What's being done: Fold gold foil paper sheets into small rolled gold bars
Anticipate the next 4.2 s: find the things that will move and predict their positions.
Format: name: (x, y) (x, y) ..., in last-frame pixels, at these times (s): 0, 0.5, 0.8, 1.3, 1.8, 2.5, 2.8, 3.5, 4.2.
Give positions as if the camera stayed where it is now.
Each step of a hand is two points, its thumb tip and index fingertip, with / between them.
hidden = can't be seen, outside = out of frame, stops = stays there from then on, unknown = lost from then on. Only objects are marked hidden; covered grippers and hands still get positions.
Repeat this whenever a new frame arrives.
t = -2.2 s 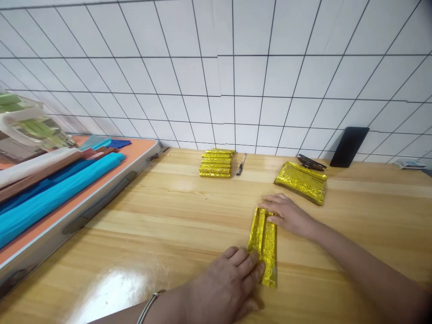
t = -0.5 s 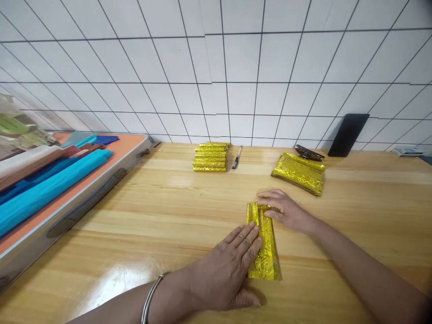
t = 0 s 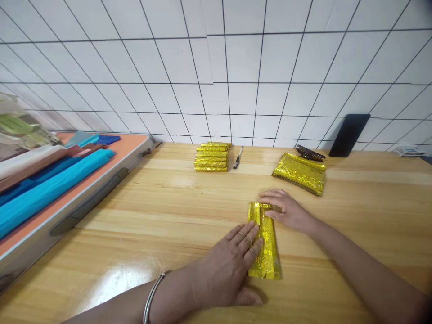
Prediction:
right hand: (266, 213)/(258, 202) (265, 208)/(261, 202) (266, 206)/(264, 207) (268, 205)/(267, 207) (269, 204)/(269, 207) (270, 204)/(267, 205) (270, 227)/(261, 225) (281, 292)/(267, 269) (277, 287)/(271, 267)

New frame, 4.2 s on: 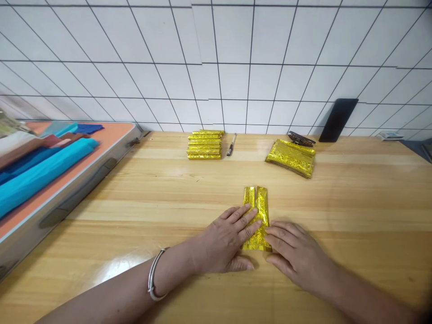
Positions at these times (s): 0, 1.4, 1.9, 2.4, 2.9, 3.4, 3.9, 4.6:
flat gold foil sheet: (292, 157) (327, 165) (324, 156) (302, 155) (299, 160) stops
left hand: (254, 273)/(263, 223) (255, 272)/(262, 227) (252, 273)/(262, 228) (254, 270)/(262, 226) (253, 268)/(261, 226) (250, 268)/(259, 229) (250, 268)/(260, 230) (248, 269)/(261, 235)
right hand: (271, 255)/(265, 240) (321, 198)/(317, 182) (334, 171)/(331, 170) (298, 172)/(293, 172) (272, 231)/(259, 224) (272, 233)/(263, 227) (268, 242)/(260, 228) (271, 242)/(262, 229)

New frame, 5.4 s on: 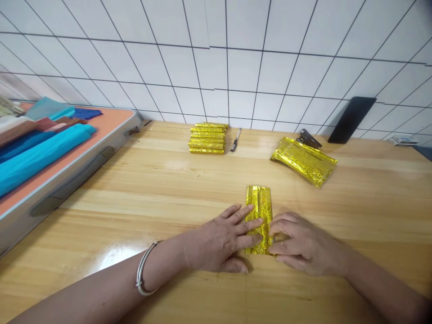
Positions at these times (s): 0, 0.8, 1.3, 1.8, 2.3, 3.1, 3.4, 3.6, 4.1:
left hand: (247, 276)/(265, 241) (246, 278)/(266, 246) (247, 280)/(267, 248) (250, 281)/(273, 249) (251, 297)/(269, 246) (279, 308)/(311, 262) (280, 323)/(307, 271) outside/(303, 270) outside/(303, 275)
right hand: (281, 256)/(270, 254) (282, 240)/(269, 235) (278, 210)/(269, 196) (251, 230)/(240, 201) (260, 215)/(247, 196) (260, 215)/(247, 196) (259, 216)/(247, 195) (258, 217)/(247, 195) (256, 189)/(254, 170)

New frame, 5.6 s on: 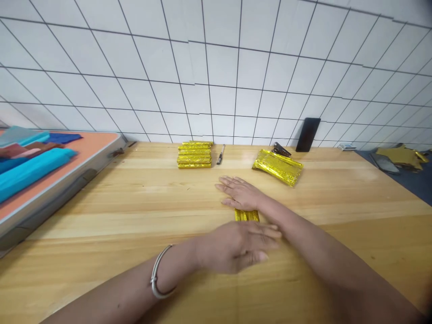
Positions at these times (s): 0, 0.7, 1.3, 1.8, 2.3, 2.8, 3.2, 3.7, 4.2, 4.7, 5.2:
folded gold foil sheet: (248, 221) (250, 223) (251, 220) (248, 215) (246, 214) (248, 219) (250, 219) (250, 220) (251, 216) (246, 214) (245, 213)
left hand: (266, 262)/(284, 252) (261, 253)/(269, 226) (264, 261)/(267, 224) (270, 273)/(271, 228) (271, 274)/(282, 250) (243, 231)/(259, 220) (251, 236)/(262, 220) (251, 238)/(264, 223) (253, 235)/(263, 220) (253, 232)/(256, 217) (255, 231)/(252, 208)

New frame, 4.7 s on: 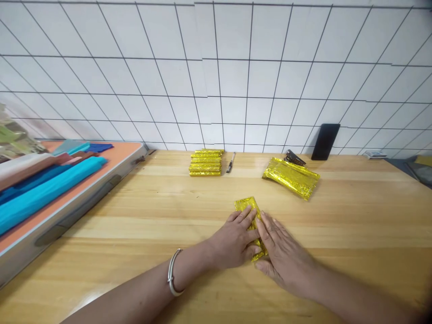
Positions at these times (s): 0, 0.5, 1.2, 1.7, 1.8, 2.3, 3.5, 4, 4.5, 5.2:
folded gold foil sheet: (254, 229) (253, 227) (255, 220) (260, 224) (260, 224) (260, 226) (256, 215) (258, 215) (259, 213) (255, 215)
left hand: (260, 251)/(264, 232) (263, 249)/(260, 222) (252, 243)/(254, 212) (254, 239)/(255, 221) (253, 238)/(258, 218) (258, 241)/(259, 214) (249, 240)/(253, 209) (253, 248)/(257, 211) (246, 248)/(256, 214) (246, 248)/(250, 211)
right hand: (259, 262)/(257, 224) (264, 262)/(256, 227) (269, 250)/(260, 222) (258, 270)/(254, 232) (258, 271)/(254, 232) (259, 262)/(256, 226) (276, 248)/(265, 214) (275, 246)/(265, 214) (239, 244)/(239, 210) (268, 241)/(263, 210)

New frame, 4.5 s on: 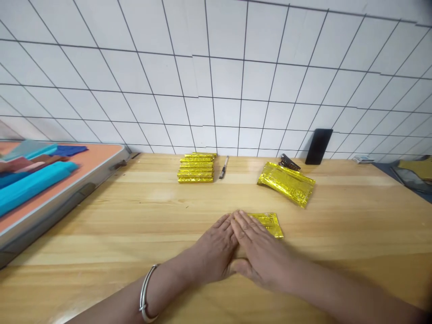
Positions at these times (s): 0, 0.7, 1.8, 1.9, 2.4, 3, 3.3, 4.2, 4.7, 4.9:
left hand: (242, 266)/(252, 226) (242, 267)/(246, 223) (241, 276)/(248, 228) (240, 269)/(248, 228) (235, 242)/(247, 229) (234, 240)/(246, 228) (234, 239)/(245, 229) (235, 245)/(236, 246) (249, 275)/(251, 247) (254, 298)/(250, 248)
right hand: (234, 264)/(234, 222) (265, 255)/(259, 221) (270, 251)/(265, 219) (270, 251)/(265, 219) (271, 249)/(265, 219) (272, 238)/(261, 228) (270, 239)/(260, 226) (281, 224)/(273, 221) (263, 271)/(251, 237) (263, 270)/(251, 236)

